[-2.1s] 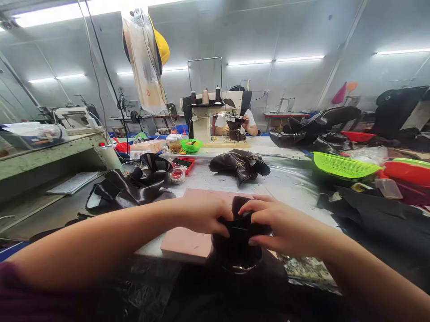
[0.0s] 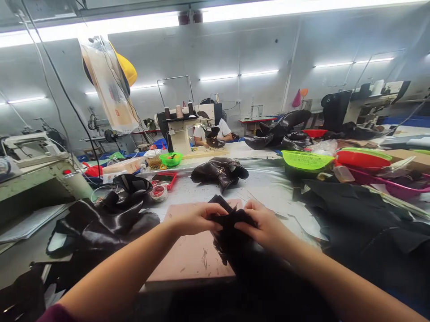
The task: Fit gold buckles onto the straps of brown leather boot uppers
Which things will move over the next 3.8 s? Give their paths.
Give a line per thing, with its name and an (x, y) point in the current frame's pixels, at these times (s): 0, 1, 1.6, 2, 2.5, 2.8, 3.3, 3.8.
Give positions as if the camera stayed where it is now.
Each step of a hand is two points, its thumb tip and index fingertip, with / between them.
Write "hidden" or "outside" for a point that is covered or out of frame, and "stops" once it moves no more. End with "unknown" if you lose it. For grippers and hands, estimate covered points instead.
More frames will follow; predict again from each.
brown leather boot upper with gold buckle: (245, 250) (243, 256) (221, 260) (228, 260) (224, 253) (225, 252) (220, 245) (213, 256)
left hand: (225, 232)/(230, 225) (234, 238)/(235, 244) (228, 305)/(226, 305) (200, 261)/(205, 264) (202, 266)/(204, 258) (201, 266)/(206, 263) (191, 258)/(202, 258) (188, 262)/(205, 270)
right hand: (237, 225)/(236, 227) (237, 240)/(232, 230) (249, 274)/(253, 291) (269, 198)/(273, 212) (252, 214)/(241, 225) unknown

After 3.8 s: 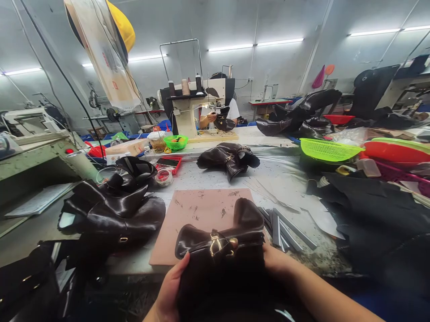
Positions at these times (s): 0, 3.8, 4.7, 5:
brown leather boot upper with gold buckle: (222, 250) (203, 219) (206, 220) (212, 219)
right hand: (240, 259)/(234, 243) (203, 233)/(204, 230) (213, 241)/(203, 232) (229, 255)/(226, 249)

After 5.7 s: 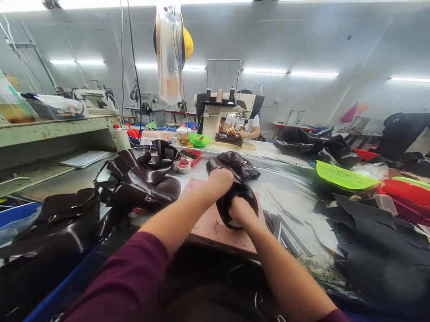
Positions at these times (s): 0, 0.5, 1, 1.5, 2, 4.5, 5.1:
brown leather boot upper with gold buckle: (236, 199) (224, 213) (219, 200) (225, 202) (227, 200) (233, 209) (232, 212)
left hand: (229, 180)/(227, 179) (221, 196)/(226, 190) (215, 236)/(215, 233) (214, 227)/(210, 231) (215, 228)/(212, 232) (225, 231)/(232, 220) (213, 239)/(215, 230)
right hand: (232, 205)/(227, 200) (235, 231)/(229, 216) (235, 232)/(229, 217) (237, 229)/(241, 233) (237, 230)/(242, 233) (244, 227)/(232, 219) (248, 246)/(238, 241)

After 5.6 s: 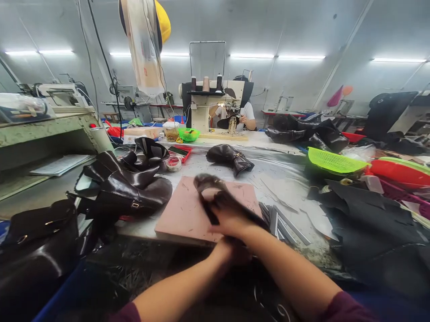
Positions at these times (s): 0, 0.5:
brown leather boot upper with gold buckle: (222, 199) (230, 206)

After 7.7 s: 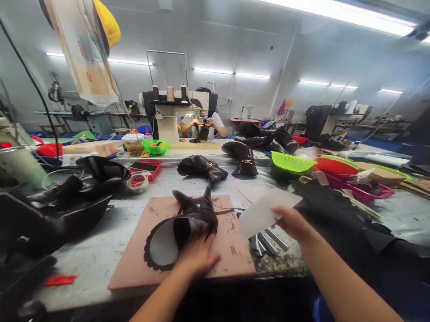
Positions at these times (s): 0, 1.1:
brown leather boot upper with loose strap: (188, 225) (198, 228)
white insert sheet: (267, 212) (210, 246)
left hand: (219, 257)/(214, 232) (215, 284)/(201, 247)
right hand: (261, 213)/(256, 211) (222, 241)/(211, 227)

